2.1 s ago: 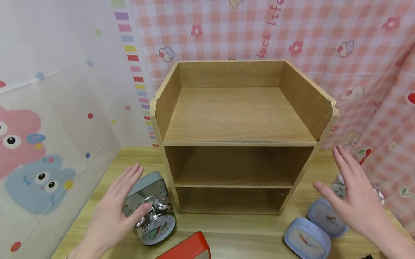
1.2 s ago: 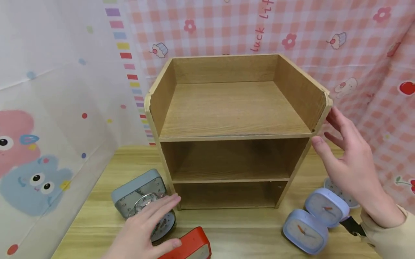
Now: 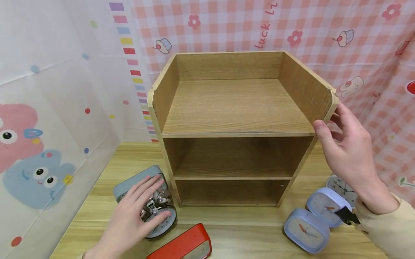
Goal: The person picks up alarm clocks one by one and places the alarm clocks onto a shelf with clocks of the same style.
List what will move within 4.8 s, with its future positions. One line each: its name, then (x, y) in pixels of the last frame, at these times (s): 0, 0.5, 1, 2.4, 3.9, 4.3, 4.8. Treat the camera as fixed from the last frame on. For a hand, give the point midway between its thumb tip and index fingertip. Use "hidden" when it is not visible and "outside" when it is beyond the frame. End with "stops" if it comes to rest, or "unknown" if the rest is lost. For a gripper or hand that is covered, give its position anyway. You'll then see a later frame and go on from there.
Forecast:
silver twin-bell alarm clock: (158, 213) (158, 213) (156, 212) (166, 207) (211, 167) (202, 129) (198, 100)
left hand: (170, 192) (162, 191) (159, 194) (169, 204) (209, 164) (200, 127) (195, 96)
right hand: (314, 109) (307, 114) (304, 117) stops

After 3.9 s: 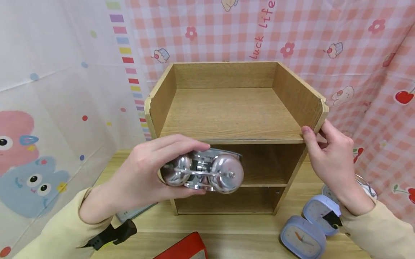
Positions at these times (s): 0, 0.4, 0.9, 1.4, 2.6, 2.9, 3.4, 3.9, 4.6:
silver twin-bell alarm clock: (204, 170) (194, 133) (192, 107) (189, 102) (187, 98) stops
left hand: (204, 169) (196, 133) (191, 103) (191, 95) (184, 87) (183, 80) stops

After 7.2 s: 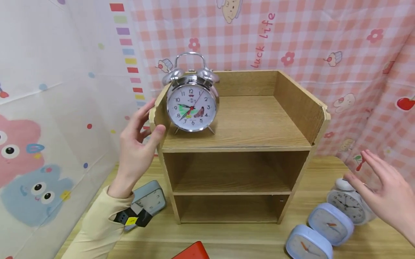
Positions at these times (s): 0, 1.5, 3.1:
right hand: (348, 160) (344, 189) (351, 184)

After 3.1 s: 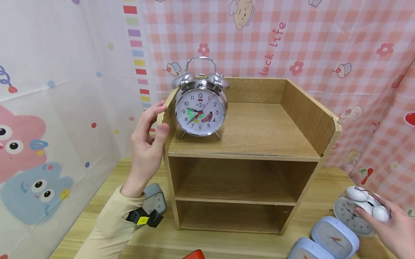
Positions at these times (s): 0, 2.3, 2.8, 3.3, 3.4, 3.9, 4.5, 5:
white twin-bell alarm clock: (360, 212) hidden hidden (319, 131) (312, 127) (303, 111) (296, 108) (293, 111)

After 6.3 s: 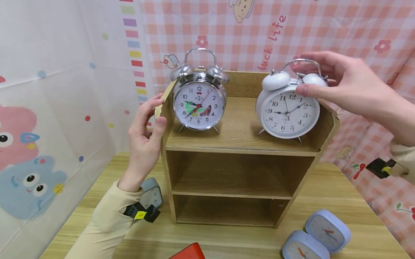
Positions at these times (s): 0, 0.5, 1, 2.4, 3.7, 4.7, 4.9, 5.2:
light blue square alarm clock: (305, 249) (305, 249) (305, 249) (305, 249) (304, 249) (284, 242) (281, 240) (274, 234)
right hand: (294, 77) (344, 95) unknown

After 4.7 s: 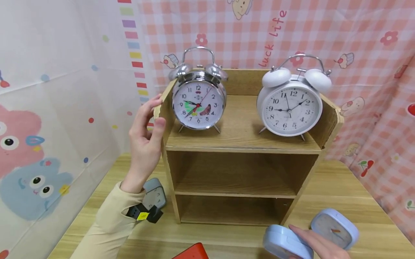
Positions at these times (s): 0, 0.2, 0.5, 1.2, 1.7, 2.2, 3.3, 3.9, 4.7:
light blue square alarm clock: (287, 243) (283, 241) (276, 235) (255, 216) (235, 195) (221, 185) (211, 174) (207, 172) (201, 171)
right hand: (283, 238) (278, 235) (271, 228) (256, 212) (236, 192) (219, 180) (212, 170) (209, 168) (203, 166)

